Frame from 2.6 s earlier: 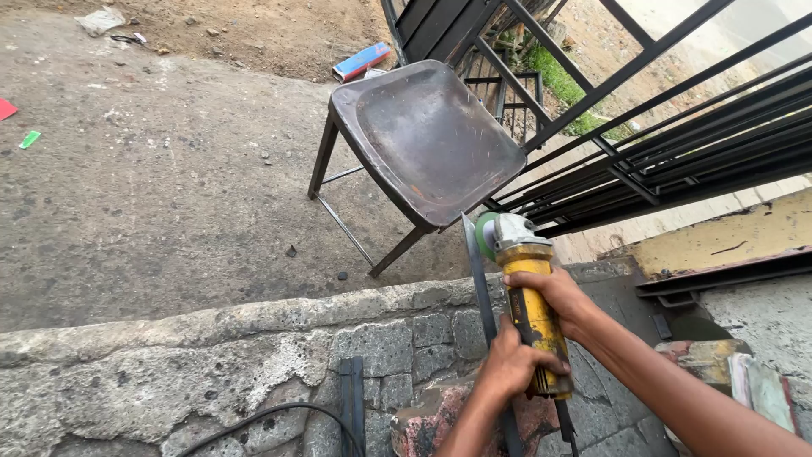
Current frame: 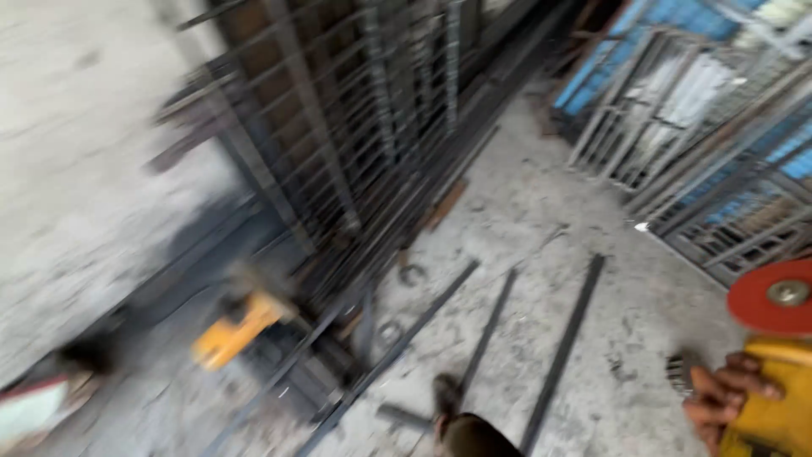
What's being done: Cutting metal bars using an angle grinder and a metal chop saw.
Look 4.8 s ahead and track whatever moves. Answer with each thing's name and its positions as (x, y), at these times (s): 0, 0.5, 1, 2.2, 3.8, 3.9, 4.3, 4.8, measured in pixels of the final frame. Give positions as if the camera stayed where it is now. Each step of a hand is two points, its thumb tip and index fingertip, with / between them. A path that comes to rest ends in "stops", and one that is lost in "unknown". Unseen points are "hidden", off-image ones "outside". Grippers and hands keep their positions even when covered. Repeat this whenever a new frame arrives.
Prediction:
yellow angle grinder: (774, 381) (746, 255) (555, 175) (422, 212) hidden hidden (425, 214) (425, 218)
long flat steel bar: (273, 378) (273, 378) (273, 378) (327, 318) (319, 323) (324, 320) (329, 317) (331, 317)
right hand: (762, 370)/(749, 375) (782, 255)/(714, 250) (549, 151)/(538, 161) (416, 220)/(414, 219) unknown

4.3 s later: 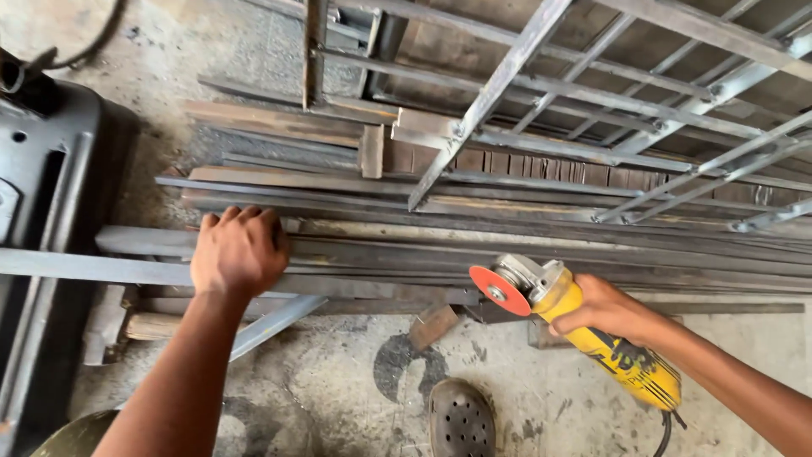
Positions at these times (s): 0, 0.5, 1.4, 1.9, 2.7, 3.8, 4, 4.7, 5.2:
yellow angle grinder: (594, 333) (581, 335) (577, 331) (576, 334) (579, 340) (579, 346) (579, 346) (580, 349) (584, 351)
long flat steel bar: (114, 269) (123, 269) (121, 262) (119, 262) (120, 260) (126, 258) stops
right hand: (553, 333)/(548, 314) (544, 337)/(536, 317) (543, 331)/(536, 315) (542, 331)/(538, 318) (546, 336)/(540, 323) (548, 346)/(544, 333) (548, 346)/(545, 333) (550, 349)/(545, 333) (552, 352)/(547, 335)

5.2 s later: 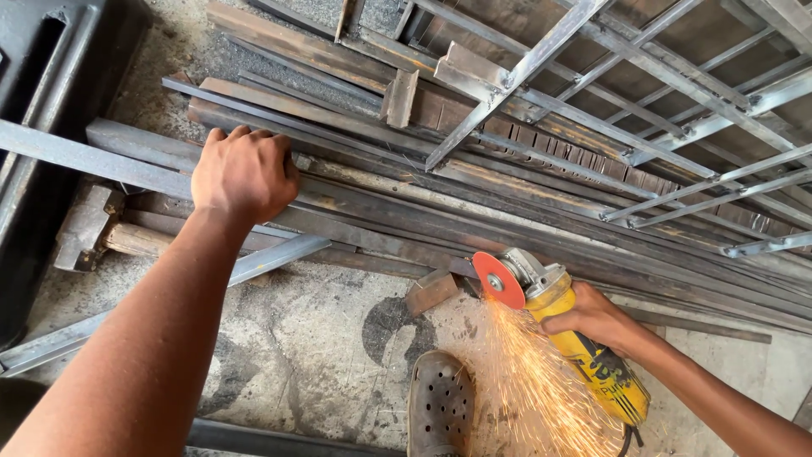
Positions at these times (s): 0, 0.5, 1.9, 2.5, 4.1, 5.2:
yellow angle grinder: (577, 334) (589, 350) (579, 338) (564, 323) hidden (556, 319)
long flat steel bar: (108, 165) (104, 163) (98, 164) (92, 159) outside outside
left hand: (287, 159)/(275, 168) (283, 160)/(270, 176) (279, 167)/(265, 182) (277, 170)/(265, 187) (269, 168)/(261, 170) (270, 155)/(264, 167)
right hand: (546, 331)/(541, 315) (554, 343)/(550, 317) (545, 335)/(540, 312) (533, 321)/(533, 308) unknown

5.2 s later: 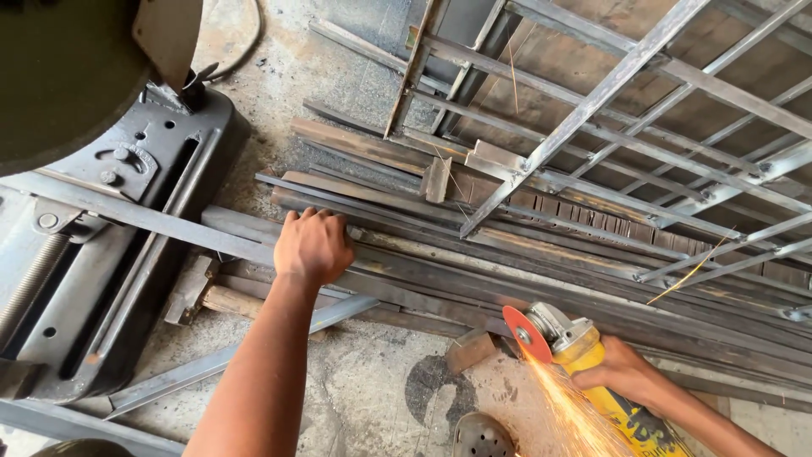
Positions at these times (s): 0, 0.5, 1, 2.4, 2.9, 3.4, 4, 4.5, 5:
yellow angle grinder: (603, 383) (610, 394) (613, 393) (613, 399) (626, 408) (618, 403) (606, 394) (608, 394) (599, 384)
long flat steel bar: (152, 221) (166, 225) (178, 231) stops
right hand: (574, 381)/(569, 366) (581, 391)/(577, 373) (577, 384)/(575, 373) (579, 389)/(576, 376) (598, 401)/(588, 381) (578, 392)/(581, 382) (573, 386)/(576, 376) (571, 387)/(572, 374) (568, 377)/(569, 365)

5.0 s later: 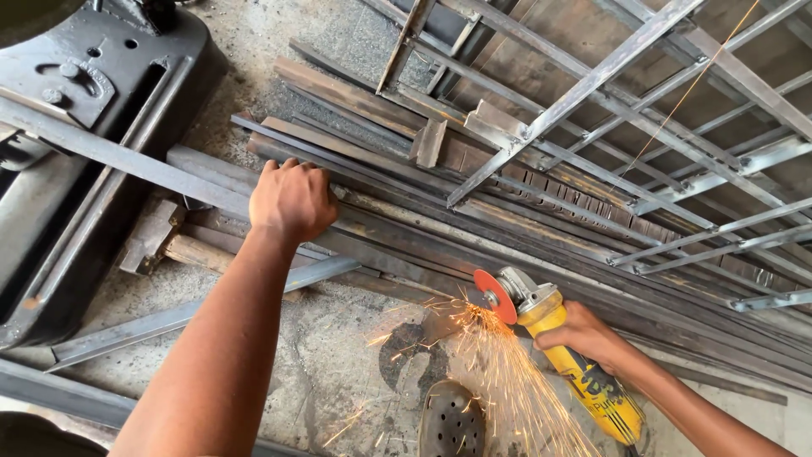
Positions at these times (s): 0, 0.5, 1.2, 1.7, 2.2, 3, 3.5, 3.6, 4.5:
yellow angle grinder: (568, 353) (574, 354) (617, 419) outside outside (573, 432) hidden hidden hidden
long flat steel bar: (140, 166) (134, 164) (110, 135) (110, 135) (110, 135) (110, 135) (110, 135) (110, 135) (34, 95)
left hand: (322, 195)/(314, 202) (320, 196)/(313, 201) (452, 316)/(455, 288) outside/(591, 452) outside/(554, 445) (529, 433)/(556, 406) outside outside outside
right hand: (540, 345)/(541, 334) (546, 350)/(546, 339) (633, 402)/(599, 392) outside/(596, 447) (578, 452)/(567, 450) (571, 401)/(567, 403) (441, 289)/(448, 249) (414, 278)/(423, 229) (377, 250)/(397, 253)

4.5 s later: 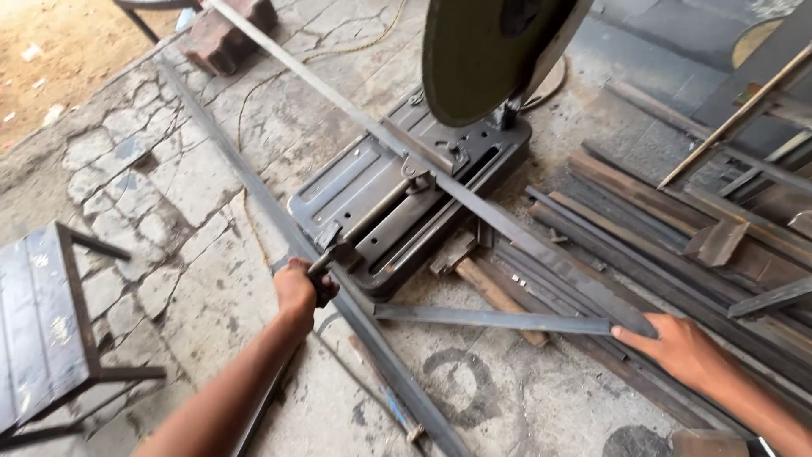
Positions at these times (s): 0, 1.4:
left hand: (294, 253)/(316, 269) (299, 285)/(299, 285)
right hand: (617, 333)/(638, 347) (623, 343)/(620, 295)

